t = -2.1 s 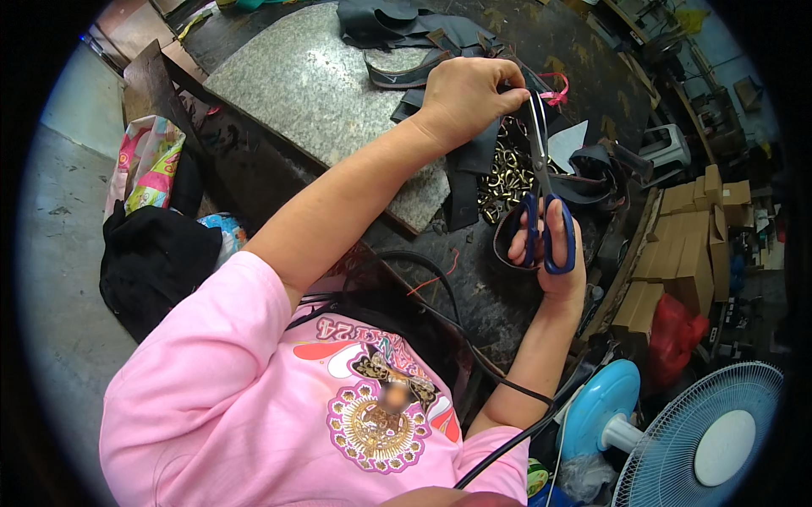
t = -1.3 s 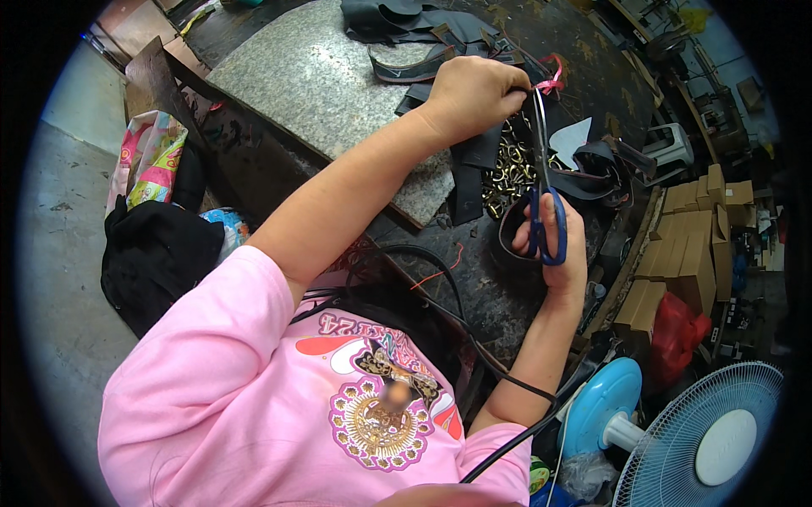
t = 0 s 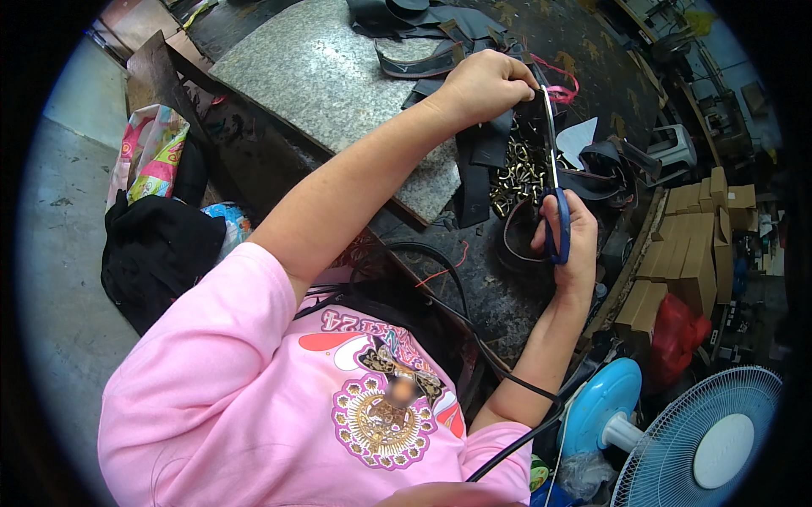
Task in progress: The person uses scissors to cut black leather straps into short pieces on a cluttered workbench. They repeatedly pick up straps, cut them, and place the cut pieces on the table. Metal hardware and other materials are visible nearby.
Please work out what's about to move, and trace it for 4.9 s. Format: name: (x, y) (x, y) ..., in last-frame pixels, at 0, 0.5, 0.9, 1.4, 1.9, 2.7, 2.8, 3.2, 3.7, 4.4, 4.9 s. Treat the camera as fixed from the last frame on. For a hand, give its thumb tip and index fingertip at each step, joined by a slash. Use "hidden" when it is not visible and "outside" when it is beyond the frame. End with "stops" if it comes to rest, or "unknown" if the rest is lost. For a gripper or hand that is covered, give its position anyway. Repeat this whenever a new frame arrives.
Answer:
black leather strap: (491, 137) (499, 116) (495, 120) (500, 121) (498, 123) (499, 124) (498, 124) (501, 126) (532, 115) (535, 132) (544, 130)
left hand: (527, 92)/(530, 86) (528, 64)/(533, 69) (532, 72)/(531, 74) (557, 92)/(549, 95) (559, 99)/(553, 101) (558, 93)/(550, 97) (557, 96)/(547, 99) (560, 97)/(551, 97) (561, 96)/(553, 99) (552, 94)/(545, 89) (550, 90)/(546, 93)
right hand: (550, 190)/(541, 209) (576, 201)/(535, 215) (565, 189)/(542, 208) (588, 214)/(544, 208) (582, 215)/(542, 207) (572, 213)/(549, 213) (572, 211)/(547, 211) (579, 213)/(549, 210) (559, 202)/(542, 208) (559, 201)/(544, 211) (561, 194)/(540, 206)

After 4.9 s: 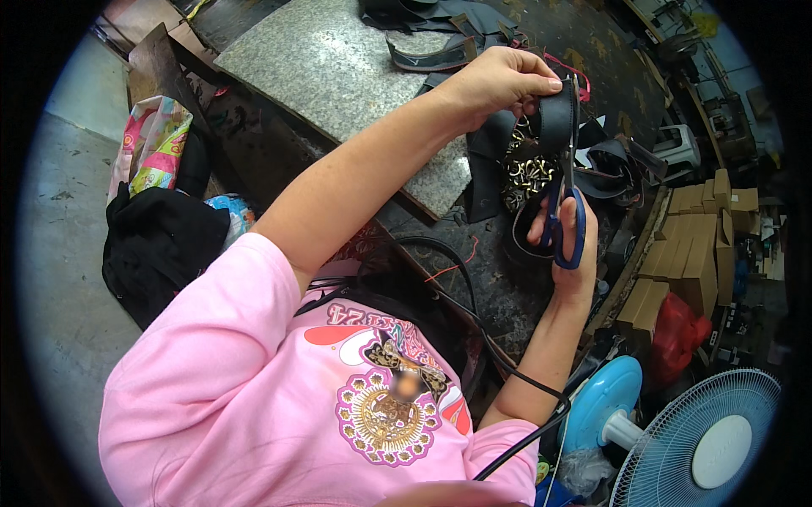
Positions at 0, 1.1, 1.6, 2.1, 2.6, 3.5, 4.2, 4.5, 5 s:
blue-handled scissors: (567, 175) (614, 184) (628, 210) (545, 242) (525, 263) (525, 262) (527, 255) (534, 255) (616, 243)
black leather strap: (554, 127) (552, 197) (538, 179) (477, 105) (491, 109) (493, 109) (494, 113) (491, 110) (538, 241)
left hand: (561, 88)/(557, 91) (561, 189)/(586, 166) (528, 244)/(518, 213) (501, 149)/(506, 135) (506, 157)/(506, 131) (509, 152)/(511, 130) (509, 146)/(513, 132) (502, 138)/(507, 130) (501, 294)/(496, 260)
right hand: (571, 192)/(549, 203) (565, 203)/(582, 192) (566, 214)/(590, 203) (545, 302)/(525, 274) (535, 312)/(513, 296) (514, 301)/(514, 297) (529, 294)/(518, 293) (531, 301)/(519, 291) (546, 255)/(584, 238)

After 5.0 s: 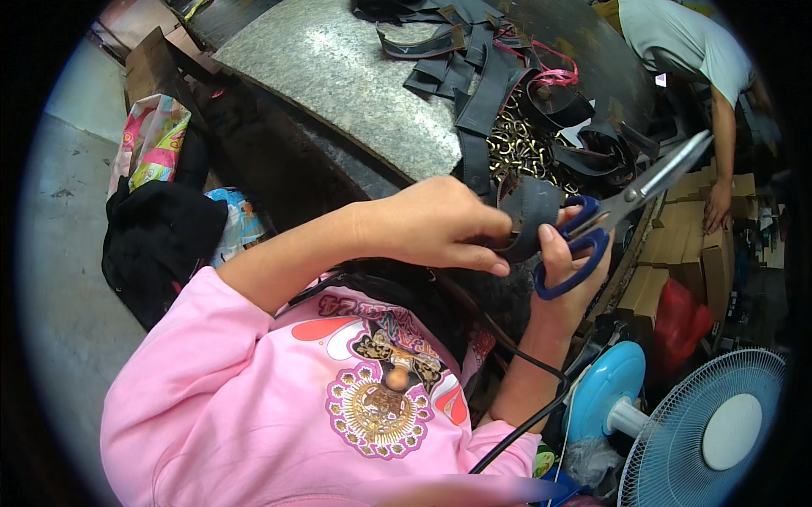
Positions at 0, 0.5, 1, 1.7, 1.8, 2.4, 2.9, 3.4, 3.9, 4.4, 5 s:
blue-handled scissors: (609, 212) (547, 224) (523, 240) (544, 249) (529, 256) (527, 272) (525, 269) (601, 228) (602, 237) (532, 273) (526, 272)
black leather strap: (530, 213) (492, 193) (494, 192) (458, 194) (457, 195) (479, 196) (480, 209) (502, 247) (499, 183) (469, 119) (471, 117)
left hand: (496, 267)/(490, 235) (499, 148)/(499, 140) (505, 148)/(497, 145) (503, 166)/(516, 125) (505, 171)/(518, 125) (514, 182)/(521, 122) (519, 194)/(525, 131) (517, 202)/(540, 162) (526, 254)/(529, 233) (492, 174)/(493, 160) (498, 176)/(495, 156)
right hand: (539, 226)/(576, 209) (536, 281)/(526, 252) (506, 279)/(512, 274) (523, 297)/(530, 283) (525, 305)/(522, 290) (534, 328)/(516, 307) (510, 313)/(517, 301) (540, 254)/(567, 232) (529, 256)/(557, 242) (510, 312)/(540, 296) (516, 319)/(517, 309)

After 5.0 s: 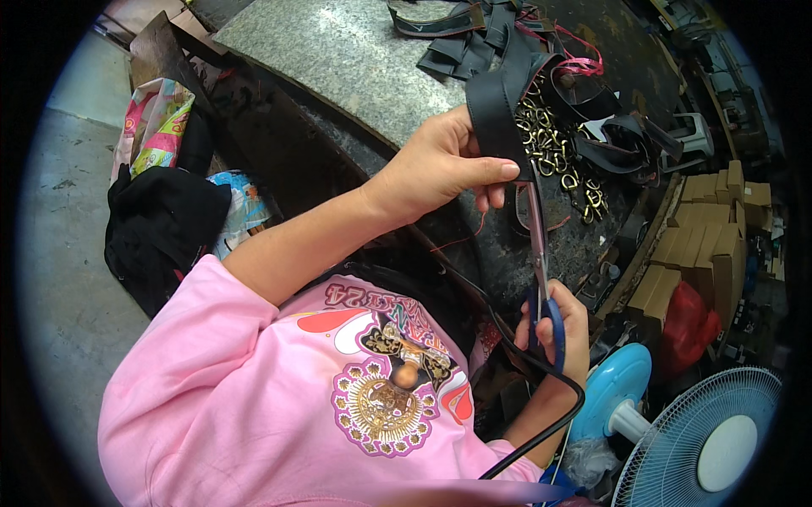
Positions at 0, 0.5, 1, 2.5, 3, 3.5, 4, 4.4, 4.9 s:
blue-handled scissors: (542, 273) (541, 268) (600, 246) (600, 254) (601, 248) (662, 195) (589, 229) (568, 235) (583, 244)
black leather strap: (492, 104) (493, 104) (518, 77) hidden (496, 53) stops
black leather strap: (519, 213) (519, 213) (519, 213) (519, 213) (579, 179) (545, 233) (545, 187) (556, 187) (548, 163)
left hand: (519, 170)/(517, 148) (519, 173)/(517, 154) (512, 164)/(515, 132) (467, 87)/(521, 86) (568, 181)/(589, 167) (569, 205)/(574, 185) (573, 144)/(566, 135) (570, 137)/(562, 134) (570, 135)/(571, 131)
right hand: (528, 324)/(530, 310) (527, 320)/(531, 304) (579, 284)/(571, 265) (577, 289)/(572, 266) (580, 278)/(572, 265) (590, 207)/(623, 200) (581, 281)/(557, 258) (566, 282)/(540, 261) (576, 292)/(554, 273)

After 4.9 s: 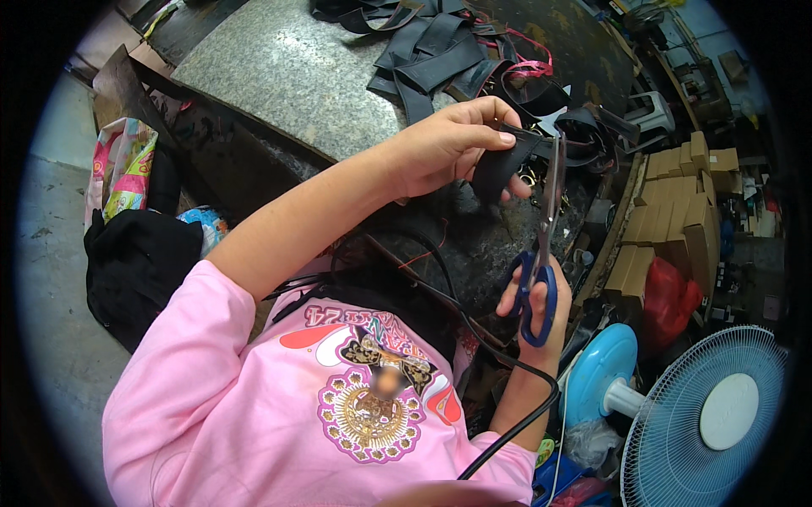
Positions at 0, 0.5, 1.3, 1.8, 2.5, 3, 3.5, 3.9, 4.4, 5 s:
blue-handled scissors: (544, 241) (534, 278) (530, 282) (570, 256) (544, 223) (517, 241) (514, 245) (508, 246) (554, 224) (571, 215)
black leather strap: (497, 171) (499, 202) (496, 217) (493, 264) (501, 117) (480, 100) (482, 104) (479, 101) (460, 39) (435, 32)
black leather strap: hidden hidden hidden hidden hidden hidden hidden hidden (506, 98) (522, 94)
left hand: (519, 139)/(520, 134) (532, 192)/(540, 137) (530, 203)/(530, 154) (530, 231)/(547, 210) (509, 176)/(514, 174) (492, 144)/(498, 124) (493, 146)/(500, 120) (493, 141)/(499, 120) (458, 84)/(497, 58) (510, 106)/(517, 93)
right hand: (542, 287)/(520, 271) (541, 339)/(516, 306) (530, 335)/(516, 311) (540, 300)/(548, 273) (498, 266)/(521, 249) (535, 299)/(504, 281) (528, 303)/(500, 280) (509, 289)/(498, 285) (548, 261)/(528, 255) (561, 248)/(540, 237)

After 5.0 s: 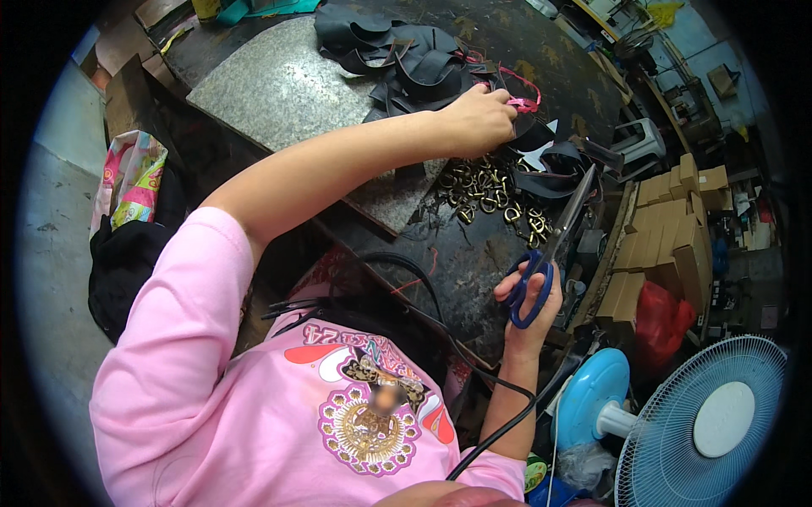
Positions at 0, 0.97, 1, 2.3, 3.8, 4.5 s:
blue-handled scissors: (553, 243) (502, 261) (504, 259) (536, 257) (567, 267) (519, 218)
black leather strap: (510, 131) (455, 193) (454, 194) (472, 223) (417, 80) (417, 80)
black leather strap: (534, 137) (534, 137) (534, 137) (534, 137) (540, 138) (492, 160)
left hand: (498, 143)/(505, 131) (483, 172)/(484, 178) (485, 174)/(485, 179) (477, 203)/(492, 204) (537, 161)/(527, 134) (494, 131)/(494, 133)
right hand: (543, 274)/(525, 265) (510, 305)/(485, 290) (510, 301)/(488, 290) (479, 290)/(504, 278) (560, 313)/(529, 275) (516, 253)/(505, 249)

